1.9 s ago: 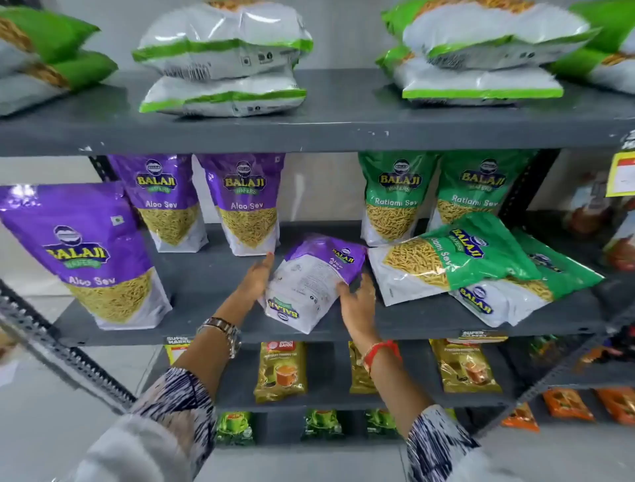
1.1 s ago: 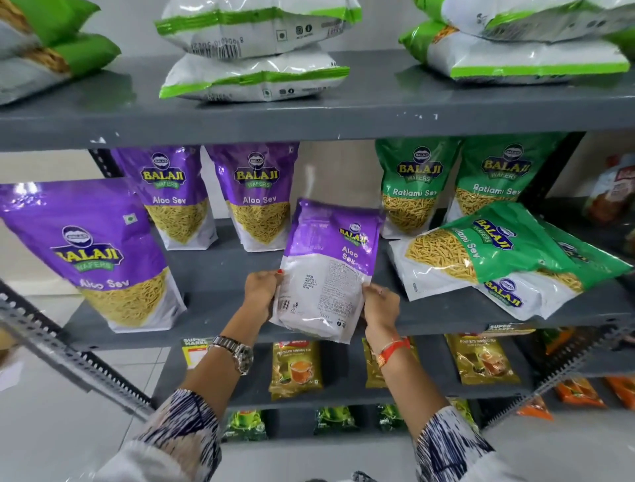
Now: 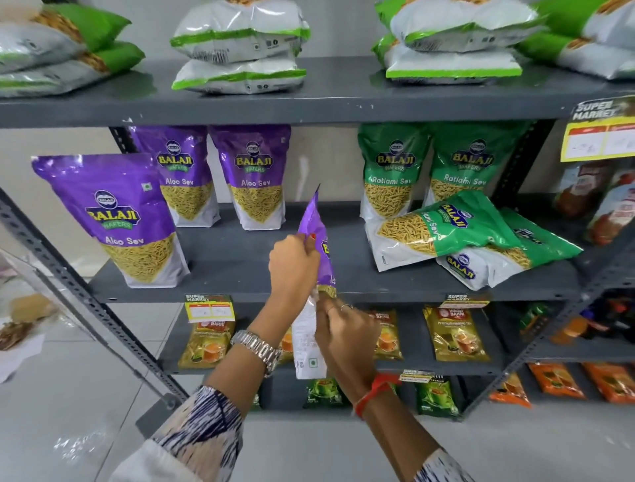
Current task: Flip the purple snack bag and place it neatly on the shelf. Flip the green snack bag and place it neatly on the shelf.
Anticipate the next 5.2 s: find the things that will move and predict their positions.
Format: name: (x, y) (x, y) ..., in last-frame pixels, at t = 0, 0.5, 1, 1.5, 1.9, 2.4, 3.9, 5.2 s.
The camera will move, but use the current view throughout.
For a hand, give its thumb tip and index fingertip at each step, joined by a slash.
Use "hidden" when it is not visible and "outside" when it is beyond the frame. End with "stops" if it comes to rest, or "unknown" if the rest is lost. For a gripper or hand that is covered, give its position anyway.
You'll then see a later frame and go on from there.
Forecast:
purple Aloo Sev snack bag: (316, 273) (326, 267) (295, 251) (256, 219) (225, 228) stops
green Ratlami Sev snack bag: (437, 231) (437, 231) (437, 231) (437, 231) (437, 231) (437, 231) (436, 230) (410, 208)
left hand: (307, 237)/(307, 253) (296, 230)/(309, 232) (252, 208)/(263, 207) (244, 280)/(227, 240) (221, 272)/(199, 233) (231, 267)/(191, 246) (404, 228)/(404, 229) (369, 221)/(375, 217)
right hand: (318, 299)/(318, 299) (350, 285)/(345, 270) (325, 262)/(318, 264) (271, 234)/(272, 236) (236, 234)/(245, 232) (270, 240)/(284, 231) (483, 247)/(480, 244) (454, 213)/(451, 210)

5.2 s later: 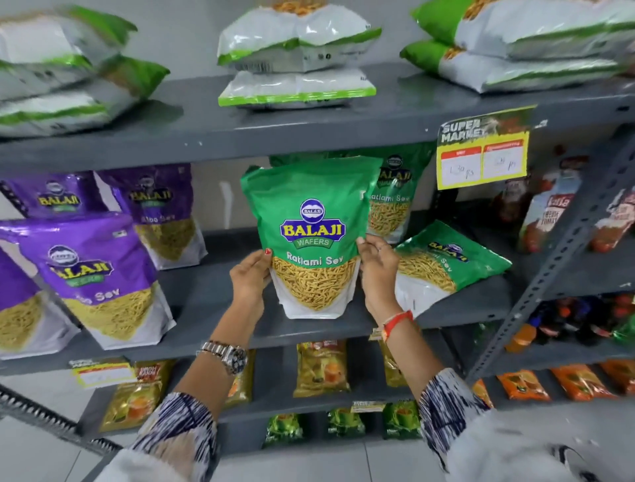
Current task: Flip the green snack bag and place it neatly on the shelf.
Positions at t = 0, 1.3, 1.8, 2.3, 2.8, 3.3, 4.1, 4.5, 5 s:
green Ratlami Sev snack bag: (442, 266) (416, 276) (423, 284) (429, 308) (419, 301) (415, 238) (407, 241) (420, 256) (420, 256)
left hand: (270, 256)/(274, 252) (395, 249)/(389, 252) (380, 281)/(387, 288) (365, 355)/(377, 357) (367, 346)/(372, 343) (377, 261)/(377, 260) (382, 261)/(396, 257) (369, 266)/(370, 260) (263, 267)/(254, 264)
right hand: (358, 241)/(356, 238) (449, 286)/(449, 287) (467, 306)/(474, 310) (525, 374)/(531, 388) (509, 351)/(514, 360) (475, 245)/(475, 247) (459, 243)/(454, 238) (464, 257)/(468, 256) (339, 264)/(350, 254)

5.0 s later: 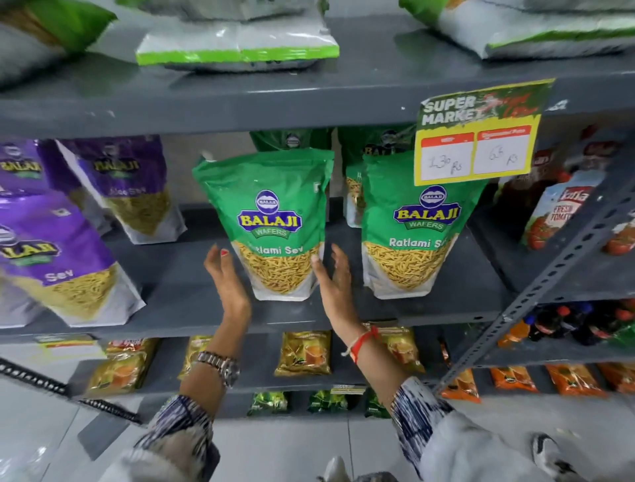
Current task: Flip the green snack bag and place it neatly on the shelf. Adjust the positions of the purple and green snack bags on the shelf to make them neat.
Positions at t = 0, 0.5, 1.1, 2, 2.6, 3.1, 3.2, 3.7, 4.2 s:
purple Aloo Sev snack bag: (58, 260) (58, 260) (58, 260) (61, 256) (48, 255) (53, 248) stops
green Ratlami Sev snack bag: (272, 225) (282, 227) (296, 222) (294, 228) stops
left hand: (228, 253)/(221, 248) (252, 247)/(260, 240) (258, 247)/(259, 239) (21, 295)/(30, 287) (2, 277)/(43, 267) (18, 274)/(45, 267) (16, 276)/(46, 267) (20, 274)/(54, 267) outside
right hand: (308, 256)/(326, 244) (313, 252)/(329, 243) (329, 257)/(337, 248) (104, 280)/(129, 266) (95, 270)/(110, 260) (98, 268)/(114, 256) (97, 268)/(112, 257) (103, 269)/(117, 258) (28, 320)/(45, 307)

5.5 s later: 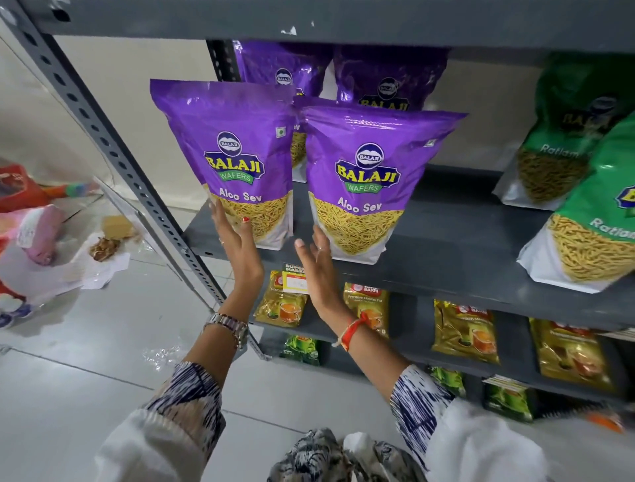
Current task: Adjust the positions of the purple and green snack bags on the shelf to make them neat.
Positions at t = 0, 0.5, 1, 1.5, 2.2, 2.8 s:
green Ratlami Sev snack bag: (595, 219) (595, 219) (622, 206) outside outside outside
left hand: (247, 216)/(221, 201) (410, 251)/(394, 220) (551, 200)/(526, 198) (594, 230)/(570, 219) outside outside
right hand: (296, 240)/(314, 221) (496, 275)/(508, 263) outside outside outside outside

